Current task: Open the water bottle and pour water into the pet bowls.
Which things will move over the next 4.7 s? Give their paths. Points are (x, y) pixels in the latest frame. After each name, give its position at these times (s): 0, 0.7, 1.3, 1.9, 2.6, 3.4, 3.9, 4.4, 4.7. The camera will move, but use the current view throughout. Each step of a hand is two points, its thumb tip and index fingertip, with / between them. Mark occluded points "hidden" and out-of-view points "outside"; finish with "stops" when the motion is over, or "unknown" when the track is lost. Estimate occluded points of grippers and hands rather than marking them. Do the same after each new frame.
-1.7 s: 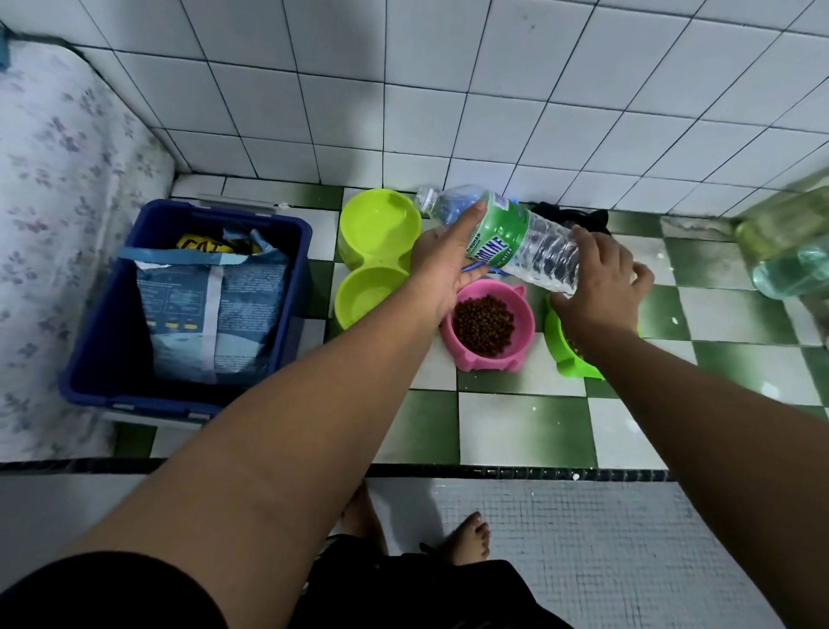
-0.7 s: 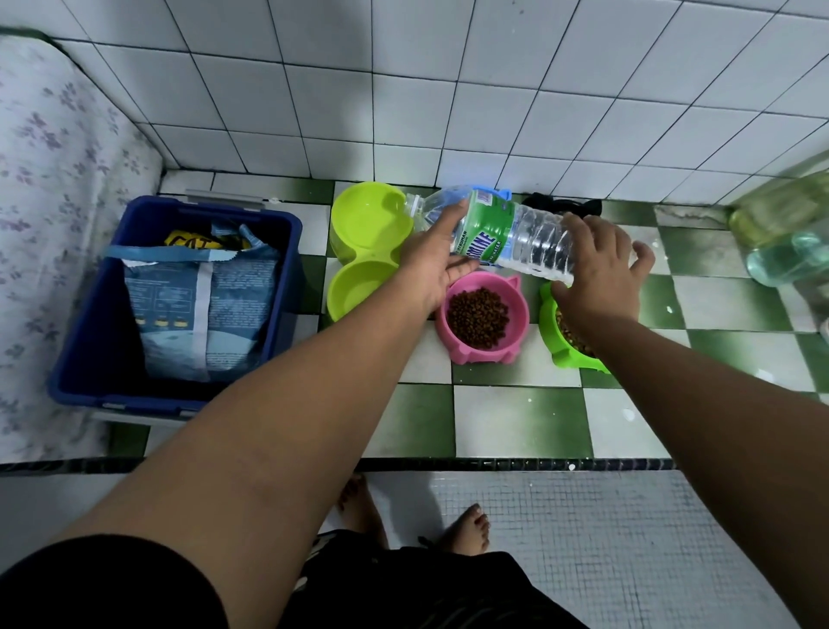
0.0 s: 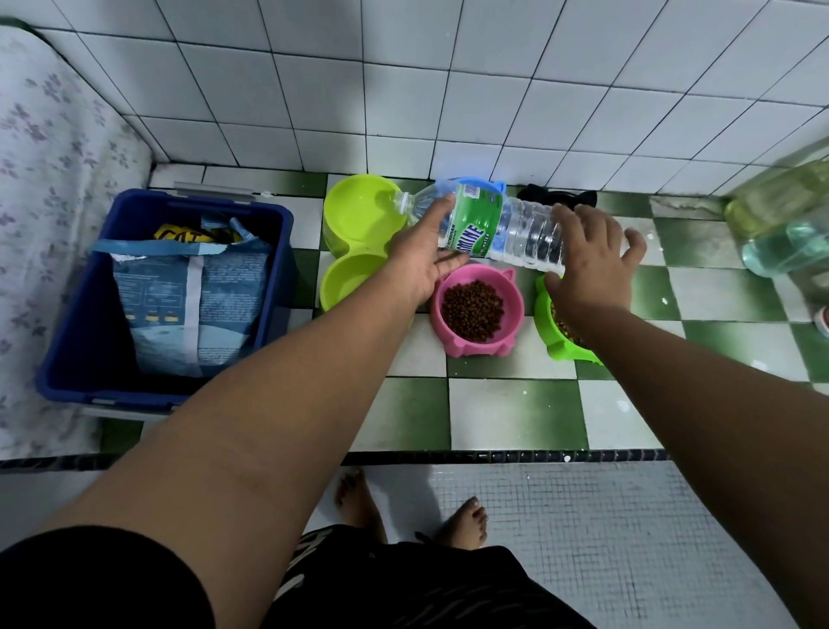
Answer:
clear water bottle with green label: (492, 226) (491, 226) (489, 226) (489, 225) (490, 219) (505, 265) (501, 290) (501, 294) (503, 297)
left hand: (461, 203)/(441, 224) (459, 206)/(441, 225) (455, 205)/(439, 225) (458, 204)/(438, 225) (460, 194)/(439, 216) (472, 242)/(453, 258) (463, 270)/(458, 287) (463, 279)/(462, 293) (469, 281)/(464, 295)
right hand: (559, 280)/(562, 210) (565, 277)/(560, 210) (563, 275)/(556, 210) (570, 274)/(560, 209) (559, 271)/(563, 209) (561, 322)/(576, 254) (566, 338)/(569, 273) (574, 335)/(570, 276) (579, 334)/(573, 276)

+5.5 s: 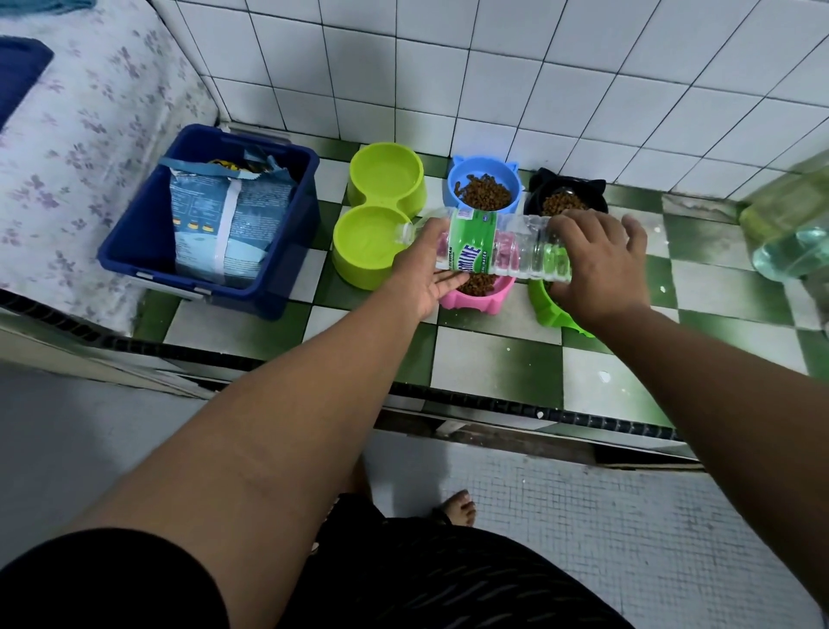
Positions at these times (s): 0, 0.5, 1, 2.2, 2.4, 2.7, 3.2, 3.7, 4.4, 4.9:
clear water bottle with green label: (490, 243) (490, 239) (527, 189) (800, 274) (800, 279) (806, 280) (817, 269) (807, 271) (806, 272) (822, 278)
white bottle cap: hidden hidden hidden (726, 378) (723, 380) outside outside outside outside outside
left hand: (458, 226)/(454, 239) (457, 218)/(446, 236) (530, 198)/(480, 171) (812, 320)/(808, 247) (813, 322)/(801, 250) outside/(818, 243) outside outside (825, 313)/(793, 233) (625, 247)/(601, 209)
right hand: (560, 287)/(555, 226) (560, 291)/(562, 230) (550, 271)/(595, 208) (724, 383)/(720, 356) (732, 390)/(715, 369) outside outside outside outside (760, 196)/outside

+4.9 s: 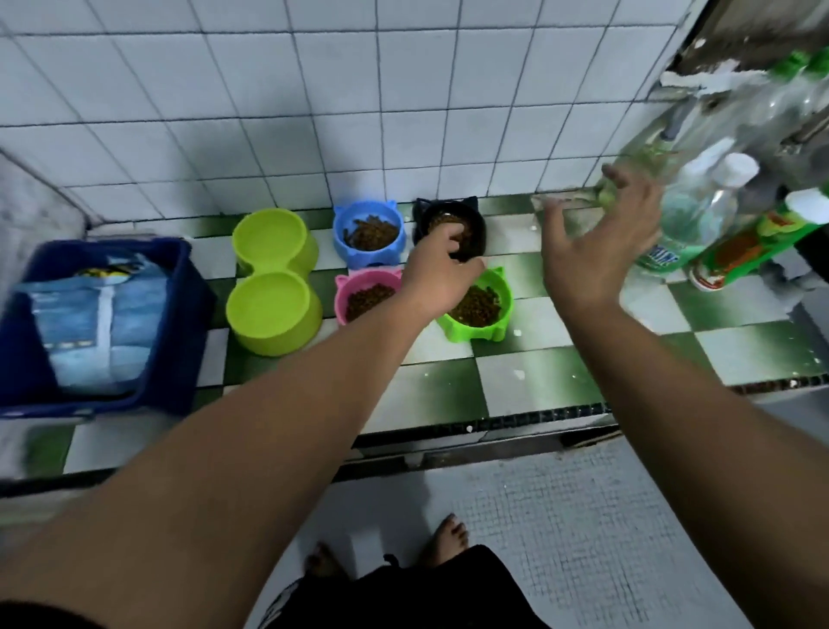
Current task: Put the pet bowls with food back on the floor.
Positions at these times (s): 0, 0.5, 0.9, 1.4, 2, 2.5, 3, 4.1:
pink cat-ear pet bowl: (369, 297) (369, 297) (375, 306) (389, 304) (386, 301) (384, 301) (371, 314) outside
green cat-ear pet bowl: (477, 306) (477, 306) (470, 302) (467, 302) (464, 305) (465, 306) (463, 327) (67, 580)
left hand: (485, 260)/(460, 230) (363, 320)/(330, 304) (356, 319)/(315, 306) (362, 323)/(355, 299) (359, 310)/(347, 287) (356, 310)/(345, 289) (335, 327)/(327, 298) outside
right hand: (558, 200)/(604, 174) (485, 302)/(517, 297) (479, 318)/(502, 309) (479, 325)/(507, 303) (494, 322)/(500, 295) (496, 327)/(506, 299) (496, 349)/(511, 316) (149, 540)/(148, 487)

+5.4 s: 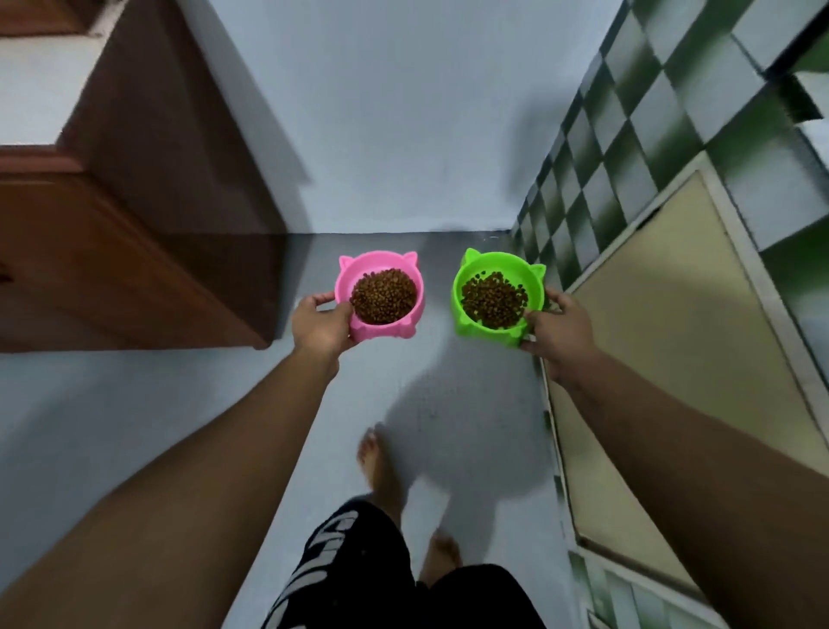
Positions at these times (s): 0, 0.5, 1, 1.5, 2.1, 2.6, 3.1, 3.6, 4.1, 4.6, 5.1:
pink cat-ear pet bowl: (381, 294) (388, 236) (401, 254) (399, 253) (400, 252) (400, 249) (400, 249) (400, 249) (400, 249) (400, 249) hidden
green cat-ear pet bowl: (497, 297) (460, 234) (452, 248) stops
left hand: (352, 305)/(337, 298) (374, 238)/(364, 234) (393, 254)/(384, 253) (390, 253)/(383, 253) (393, 252)/(382, 252) (414, 231)/(407, 220) (438, 219)/(426, 199) (529, 339)/(515, 290) outside unknown
right hand: (523, 316)/(534, 289) (474, 243)/(483, 229) (463, 254)/(467, 243) (460, 260)/(465, 252) (457, 251)/(467, 247) (450, 225)/(463, 215) (475, 215)/(492, 194) (576, 343)/(612, 301) outside unknown

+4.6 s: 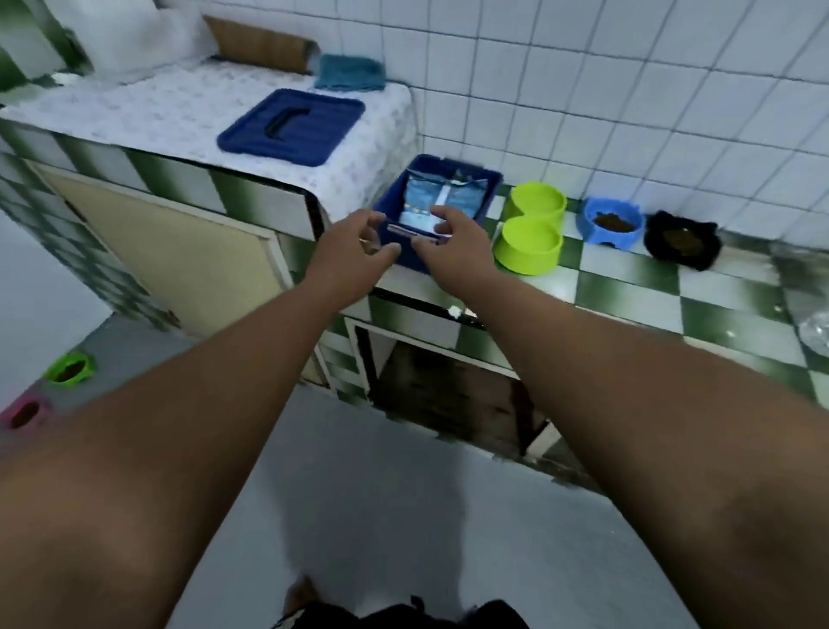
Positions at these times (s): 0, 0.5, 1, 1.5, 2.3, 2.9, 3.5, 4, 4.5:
blue cat-ear pet bowl: (611, 223) (611, 223) (611, 223) (611, 223) (618, 222) (633, 226) (613, 244) (481, 305) (190, 329)
black cat-ear pet bowl: (683, 241) (683, 241) (683, 241) (683, 241) (687, 235) (707, 248) (699, 270) (574, 314) (318, 300)
left hand: (399, 248)/(384, 223) (615, 240)/(597, 219) (634, 228)/(613, 212) (631, 222)/(598, 211) (600, 218)/(587, 211) (611, 221)/(610, 208) (581, 243)/(581, 222) (442, 308)/(440, 291) (156, 340)/(155, 319)
right hand: (414, 241)/(431, 215) (687, 249)/(709, 235) (721, 248)/(737, 248) (710, 240)/(729, 250) (708, 248)/(722, 241) (736, 269)/(746, 251) (729, 297)/(740, 272) (615, 337)/(618, 306) (352, 312)/(354, 281)

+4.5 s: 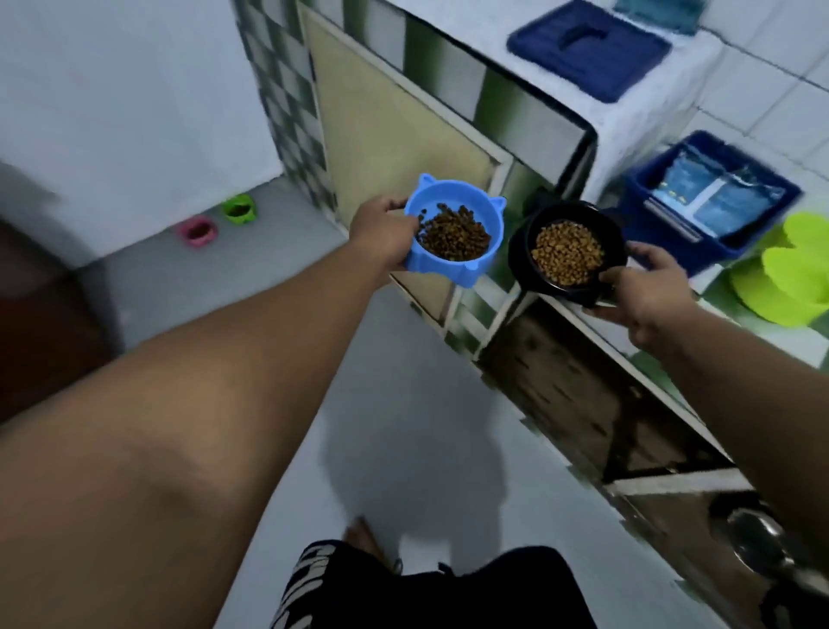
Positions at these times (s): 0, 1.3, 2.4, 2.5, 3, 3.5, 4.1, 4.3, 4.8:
blue cat-ear pet bowl: (453, 230) (156, 195) (217, 257) stops
black cat-ear pet bowl: (567, 252) (218, 174) (264, 243) stops
left hand: (412, 225)/(413, 204) (136, 206)/(132, 207) (205, 263)/(202, 264) (209, 264)/(204, 266) (205, 254)/(192, 253) (152, 146)/(143, 140) (169, 69)/(155, 60) (222, 74)/(210, 62) (377, 105)/(373, 91)
right hand: (605, 281)/(617, 248) (237, 174)/(235, 160) (273, 238)/(275, 231) (276, 240)/(280, 235) (248, 234)/(265, 229) (181, 129)/(196, 125) (188, 55)/(211, 47) (241, 57)/(263, 51) (405, 97)/(434, 98)

